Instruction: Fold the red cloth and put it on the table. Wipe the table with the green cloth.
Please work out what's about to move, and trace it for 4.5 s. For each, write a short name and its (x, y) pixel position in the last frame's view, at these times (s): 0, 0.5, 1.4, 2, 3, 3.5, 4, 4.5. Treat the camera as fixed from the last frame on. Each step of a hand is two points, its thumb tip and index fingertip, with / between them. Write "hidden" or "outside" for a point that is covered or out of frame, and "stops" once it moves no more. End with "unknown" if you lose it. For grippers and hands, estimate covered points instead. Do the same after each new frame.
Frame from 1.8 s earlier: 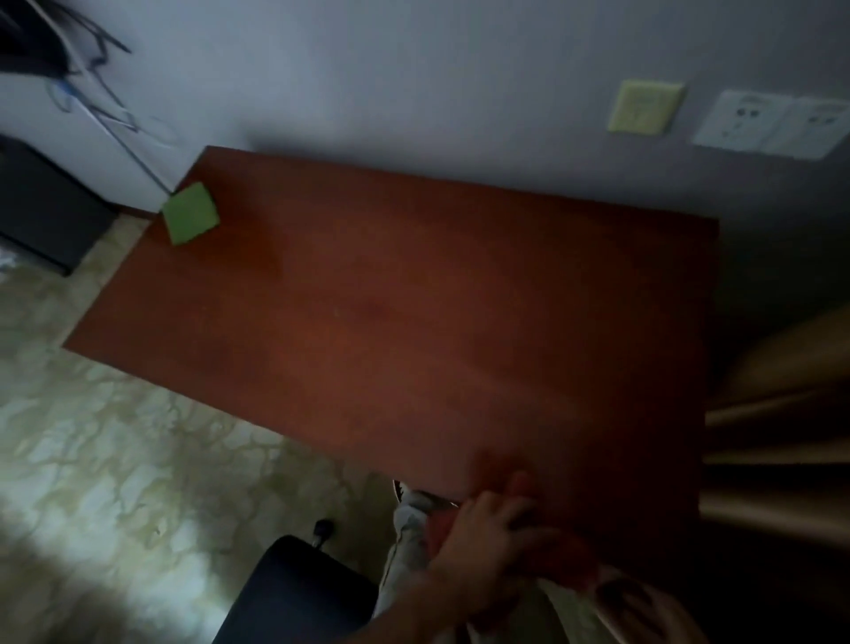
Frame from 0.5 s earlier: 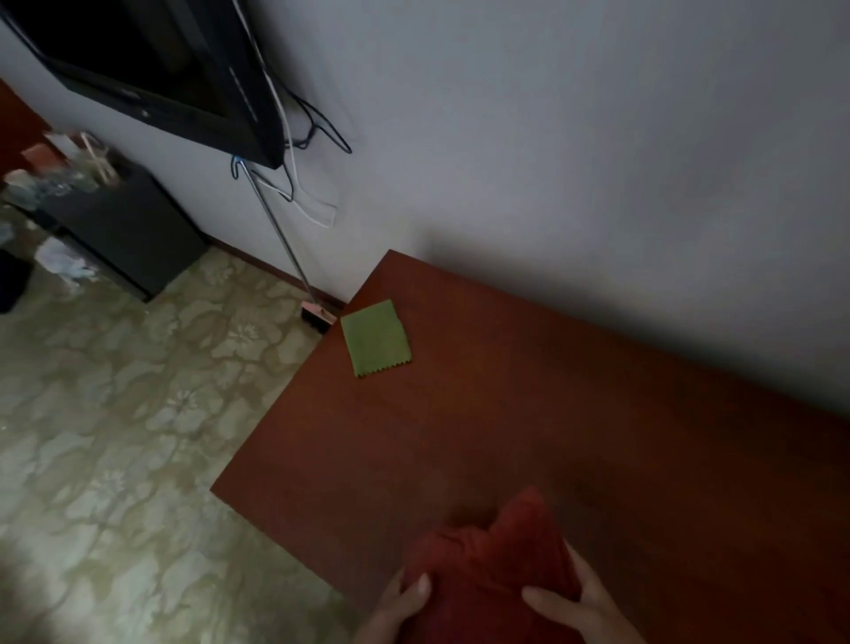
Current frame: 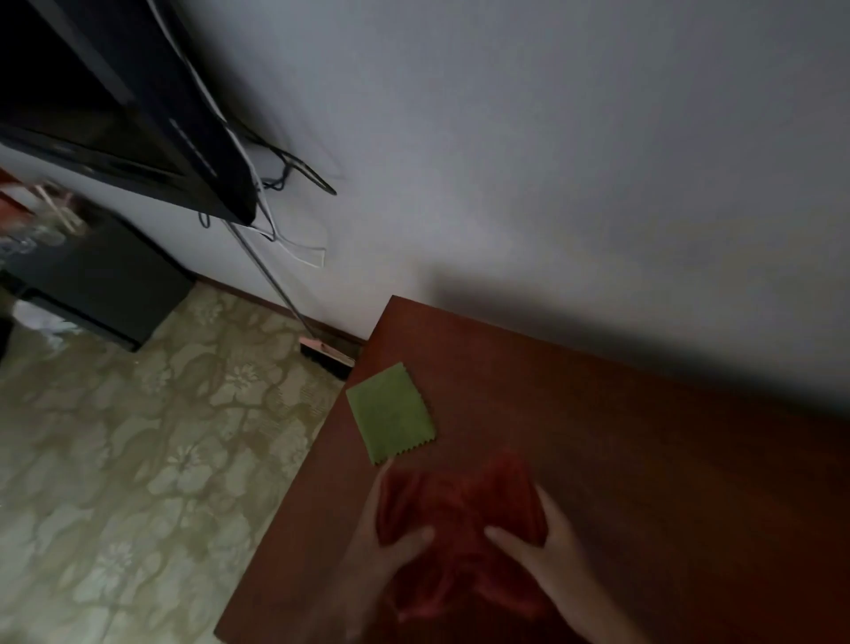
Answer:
red cloth: (461, 535) (437, 328) (427, 335) stops
green cloth: (390, 413) (390, 413) (390, 413) (359, 443) (265, 601) (272, 594) outside (262, 578)
left hand: (443, 547)/(406, 469) (415, 327)/(398, 279) (416, 348)/(412, 314) (353, 442)/(355, 434) outside/(277, 592) (300, 604)/(297, 554) outside/(497, 640) (287, 575)/(279, 537)
right hand: (476, 544)/(507, 478) (457, 324)/(468, 318) (441, 361)/(450, 335) (487, 549)/(500, 514) outside outside outside outside

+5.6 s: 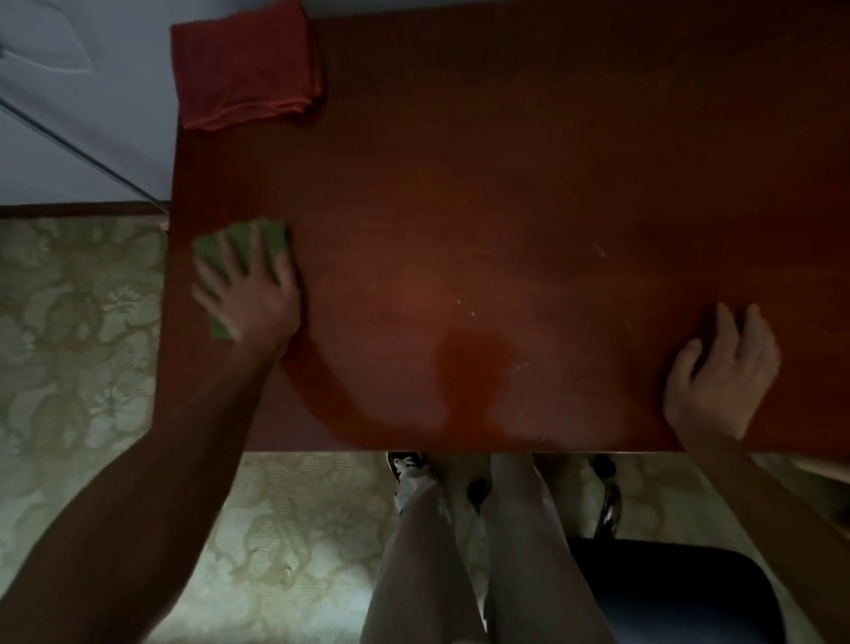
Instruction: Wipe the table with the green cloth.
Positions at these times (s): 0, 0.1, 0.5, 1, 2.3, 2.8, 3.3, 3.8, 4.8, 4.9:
green cloth: (244, 272) (331, 264) (475, 336) (230, 373) (504, 346) (471, 295) (521, 208) (564, 256) (702, 293) (628, 294)
left hand: (282, 259)/(255, 236) (369, 264)/(349, 231) (510, 353)/(499, 309) (277, 366)/(245, 342) (547, 346)/(509, 305) (511, 302)/(477, 269) (559, 219)/(539, 184) (595, 273)/(580, 238) (734, 310)/(718, 268) (659, 304)/(625, 267)
right hand: (703, 342)/(735, 312) (698, 340)/(730, 309) (700, 341)/(728, 312) (701, 343)/(729, 311) (829, 349)/(847, 317) (827, 348)/(841, 316) (831, 351)/(842, 316) (838, 355)/(841, 318) (838, 365)/(825, 324) outside/(842, 324)

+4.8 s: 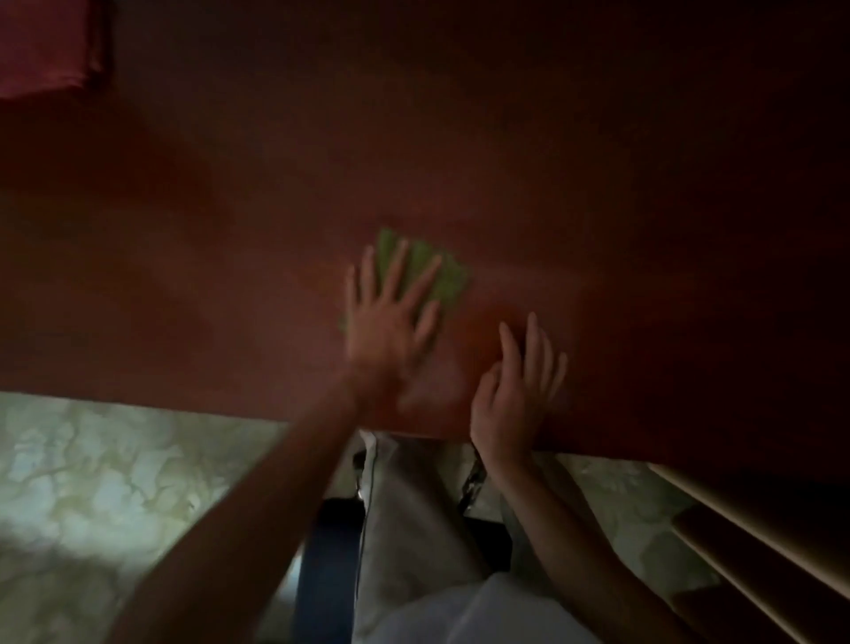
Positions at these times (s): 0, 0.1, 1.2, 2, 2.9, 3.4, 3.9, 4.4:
green cloth: (408, 285) (339, 280) (421, 284) (718, 399) (680, 359) (640, 351) (613, 219) (713, 345)
left hand: (432, 304)/(431, 262) (363, 291)/(350, 254) (449, 299)/(433, 259) (766, 430)/(757, 369) (725, 390)/(709, 332) (657, 384)/(671, 336) (657, 239)/(630, 199) (724, 381)/(743, 332)
right hand: (500, 363)/(506, 324) (516, 366)/(517, 325) (683, 350)/(682, 309) (833, 418)/(849, 375) outside outside/(803, 395) outside/(845, 448) outside/(822, 362)

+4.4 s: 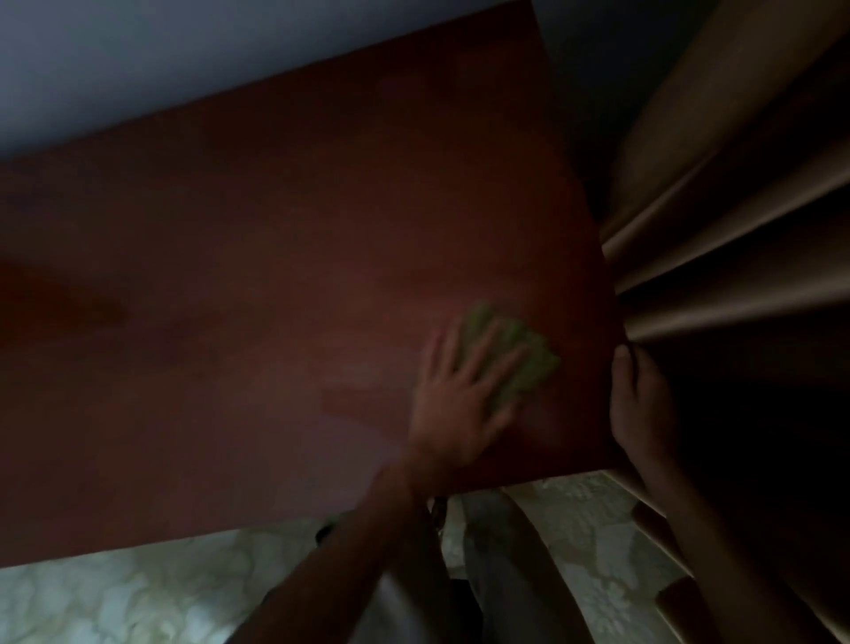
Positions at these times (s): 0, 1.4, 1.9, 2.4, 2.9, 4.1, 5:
green cloth: (495, 361) hidden hidden hidden (418, 178) (186, 286) (134, 285)

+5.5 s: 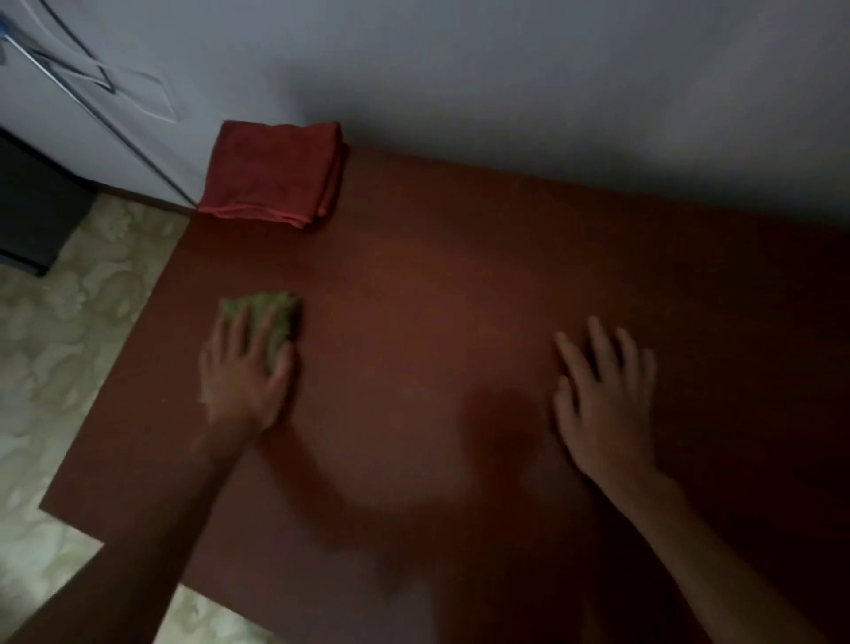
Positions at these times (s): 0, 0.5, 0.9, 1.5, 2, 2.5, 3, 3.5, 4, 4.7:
green cloth: (256, 337) (387, 377) (127, 359) (197, 270) (393, 278) (430, 258) (513, 202) (481, 225) (513, 293) (573, 197)
left hand: (288, 351)/(274, 319) (422, 413)/(425, 361) (156, 353)/(137, 337) (224, 276)/(216, 252) (436, 298)/(420, 260) (459, 274)/(448, 239) (551, 213)/(534, 184) (519, 239)/(497, 212) (564, 307)/(530, 277) (613, 212)/(591, 182)
right hand: (566, 381)/(565, 341) (449, 337)/(442, 296) (451, 331)/(447, 294) (458, 328)/(461, 290) (525, 325)/(529, 284) (698, 324)/(735, 296) (704, 325)/(731, 298) (791, 353)/(817, 312) outside outside

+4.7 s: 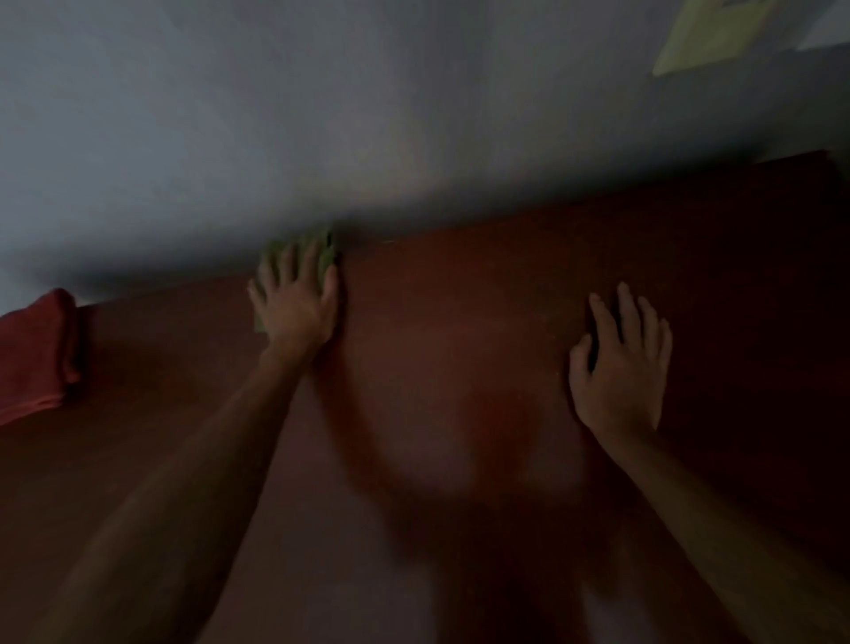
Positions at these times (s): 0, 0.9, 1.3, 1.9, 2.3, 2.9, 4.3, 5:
green cloth: (296, 274) (223, 356) (432, 422) (419, 300) (472, 421) (567, 415) (406, 332) (830, 380)
left hand: (331, 274)/(313, 250) (262, 360)/(241, 335) (492, 420)/(446, 396) (445, 307)/(420, 277) (535, 428)/(474, 406) (610, 455)/(579, 396) (448, 342)/(411, 318) outside/(840, 355)
right hand: (591, 338)/(604, 298) (599, 337)/(606, 297) (631, 332)/(631, 290) (818, 347)/(817, 305) (813, 347)/(811, 308) (832, 353)/(828, 309) (834, 354)/(824, 310) outside

